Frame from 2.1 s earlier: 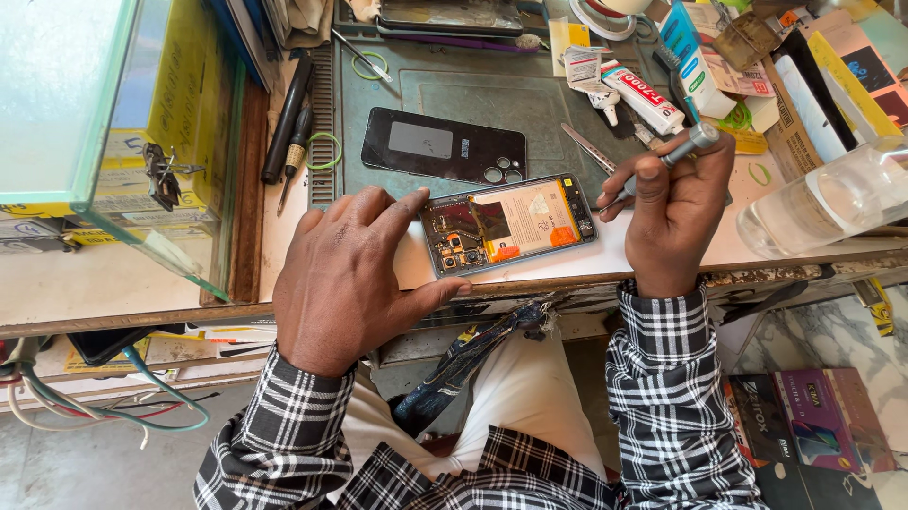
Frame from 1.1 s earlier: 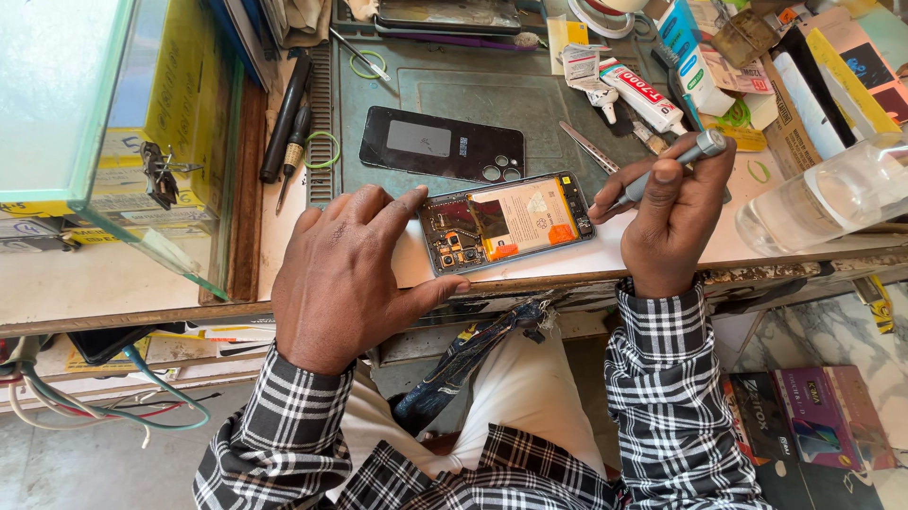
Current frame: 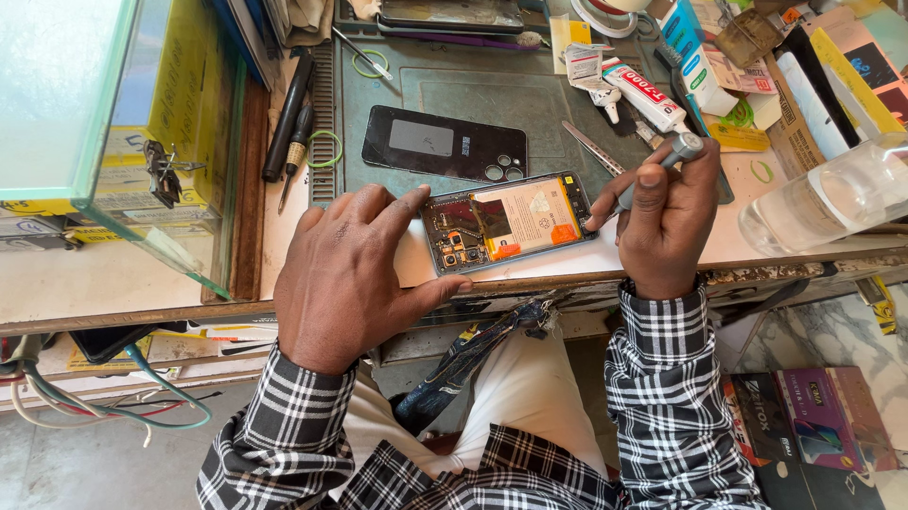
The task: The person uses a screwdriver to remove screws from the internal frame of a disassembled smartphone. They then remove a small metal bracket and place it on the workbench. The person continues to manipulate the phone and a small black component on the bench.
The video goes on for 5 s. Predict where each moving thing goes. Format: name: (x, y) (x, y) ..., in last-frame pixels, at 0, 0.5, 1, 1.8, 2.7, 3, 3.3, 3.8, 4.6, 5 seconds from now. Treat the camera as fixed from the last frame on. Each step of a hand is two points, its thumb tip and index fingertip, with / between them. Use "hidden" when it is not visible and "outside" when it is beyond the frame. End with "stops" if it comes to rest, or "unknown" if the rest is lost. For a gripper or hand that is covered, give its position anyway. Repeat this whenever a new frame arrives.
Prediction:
grey precision screwdriver: (648, 177) (676, 163) (507, 218) (477, 231) (474, 230) (473, 230) (475, 231) (476, 229) (536, 192) (661, 139)
left hand: (458, 285)/(420, 185) (466, 289)/(420, 181) (477, 299)/(430, 185) (475, 296)/(425, 185) (471, 292)/(426, 184) (471, 293)/(428, 188) (473, 293)/(425, 190) (469, 291)/(425, 189) (471, 285)/(426, 188) (467, 284)/(423, 187)
right hand: (654, 164)/(655, 170) (683, 148)/(677, 136) (493, 243)/(547, 133) (453, 256)/(475, 188) (470, 237)/(469, 193) (489, 238)/(472, 189) (494, 238)/(475, 191) (496, 238)/(476, 184) (524, 214)/(592, 117) (676, 123)/(671, 123)

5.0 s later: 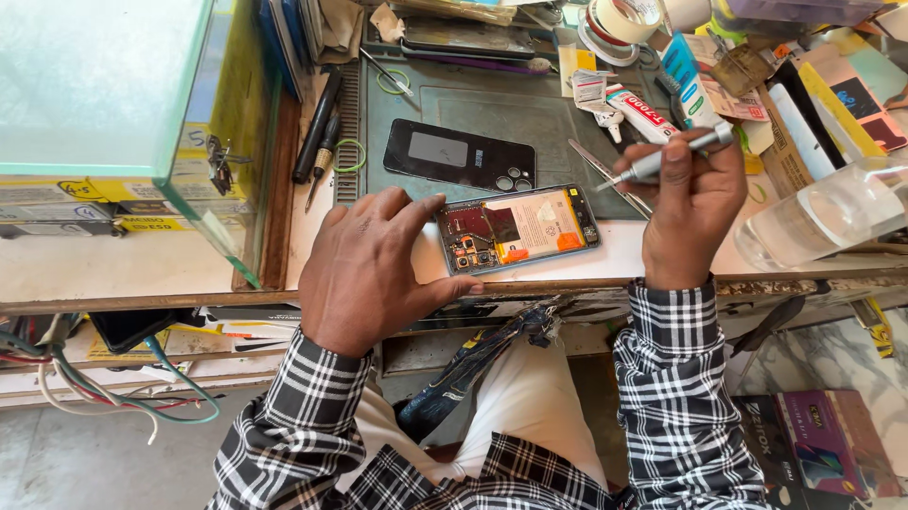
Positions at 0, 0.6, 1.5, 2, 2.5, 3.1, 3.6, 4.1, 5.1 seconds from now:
grey precision screwdriver: (661, 159) (639, 185) (651, 186) (673, 177) (502, 198) (491, 210) (490, 214) (484, 211) (480, 213)
right hand: (675, 144)/(671, 144) (644, 167)/(646, 164) (666, 161)/(661, 170) (664, 166)/(677, 166) (486, 217)/(531, 133) (467, 228)/(494, 161) (461, 235)/(491, 168) (463, 233)/(485, 159) (480, 218)/(478, 159)

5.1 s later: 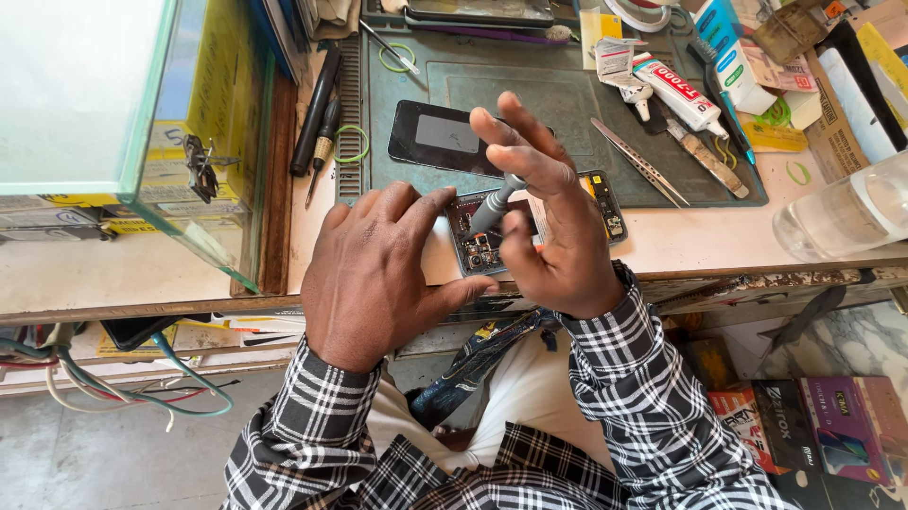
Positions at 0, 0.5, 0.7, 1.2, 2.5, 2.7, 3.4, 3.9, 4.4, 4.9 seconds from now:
grey precision screwdriver: (494, 205) (494, 209) (498, 205) (597, 173) (682, 165) (686, 159) (535, 166) (535, 170) stops
right hand: (494, 210)/(492, 147) (507, 212)/(494, 157) (468, 234)/(494, 152) (577, 198)/(648, 100) (676, 162)/(688, 146) (669, 155)/(693, 145) (511, 182)/(551, 100) (511, 191)/(549, 117) (517, 181)/(554, 110) (508, 193)/(547, 125)

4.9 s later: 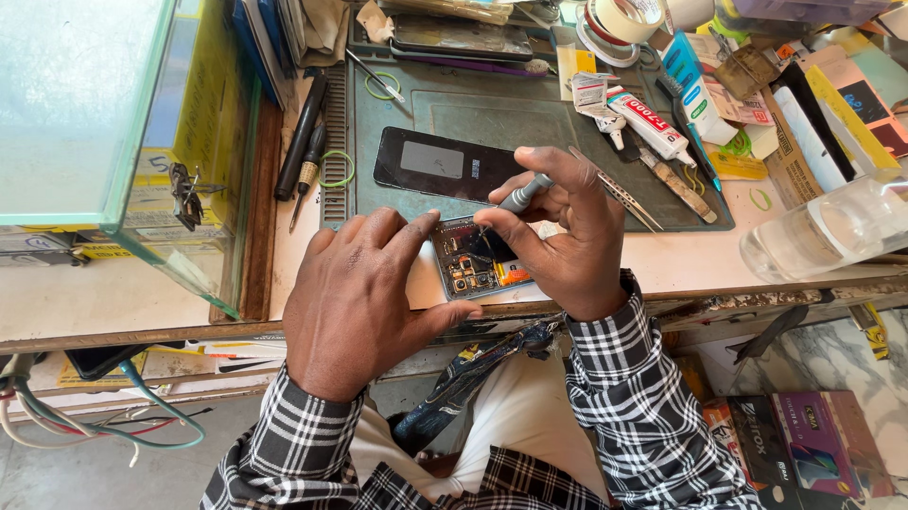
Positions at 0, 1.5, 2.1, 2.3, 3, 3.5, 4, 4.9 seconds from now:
grey precision screwdriver: (518, 200) (516, 201) (513, 199) (513, 194) (522, 189) (650, 170) (651, 191) (662, 188)
left hand: (479, 317)/(431, 211) (476, 313)/(429, 213) (477, 313)/(430, 211) (478, 313)/(430, 210) (476, 309)/(431, 210) (472, 305)/(430, 210) (464, 307)/(424, 212) (461, 307)/(422, 212)
right hand: (491, 216)/(529, 152) (507, 210)/(517, 152) (540, 211)/(521, 143) (520, 207)/(523, 136) (505, 201)/(541, 129) (648, 163)/(664, 156) (650, 181)/(659, 172) (627, 183)/(663, 165)

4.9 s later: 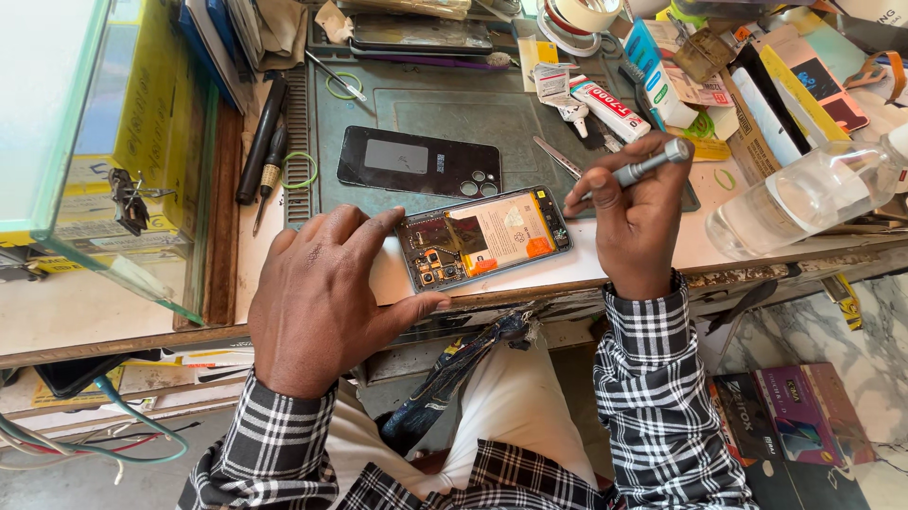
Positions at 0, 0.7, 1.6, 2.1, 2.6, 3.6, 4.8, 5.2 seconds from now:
grey precision screwdriver: (630, 173) (641, 165) (640, 178) (635, 175) (634, 177) (489, 168) (469, 183) (467, 180)
right hand: (596, 170)/(630, 150) (600, 171)/(620, 148) (631, 160)/(625, 163) (619, 163)/(612, 167) (620, 166)/(613, 170) (473, 172)/(513, 102) (458, 190)/(454, 129) (452, 200)/(460, 98)

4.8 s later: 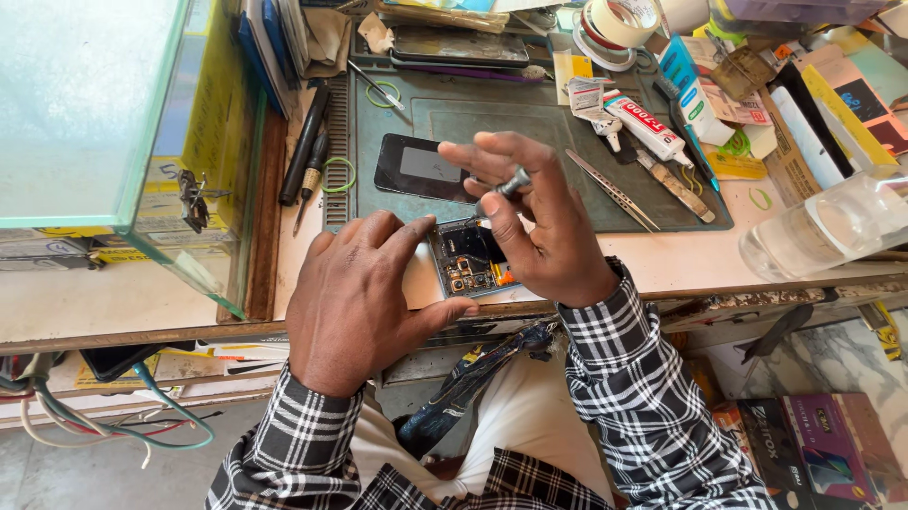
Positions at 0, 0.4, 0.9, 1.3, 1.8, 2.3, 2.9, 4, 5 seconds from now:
grey precision screwdriver: (499, 193) (498, 189) (494, 192) (496, 186) (494, 187) (498, 182) (500, 182) (508, 184) (520, 189)
right hand: (489, 199)/(488, 139) (481, 208)/(497, 110) (468, 200)/(483, 141) (476, 202)/(480, 135) (498, 209)/(496, 131) (494, 196)/(502, 116) (502, 199)/(500, 120) (486, 198)/(529, 106) (506, 198)/(532, 125)

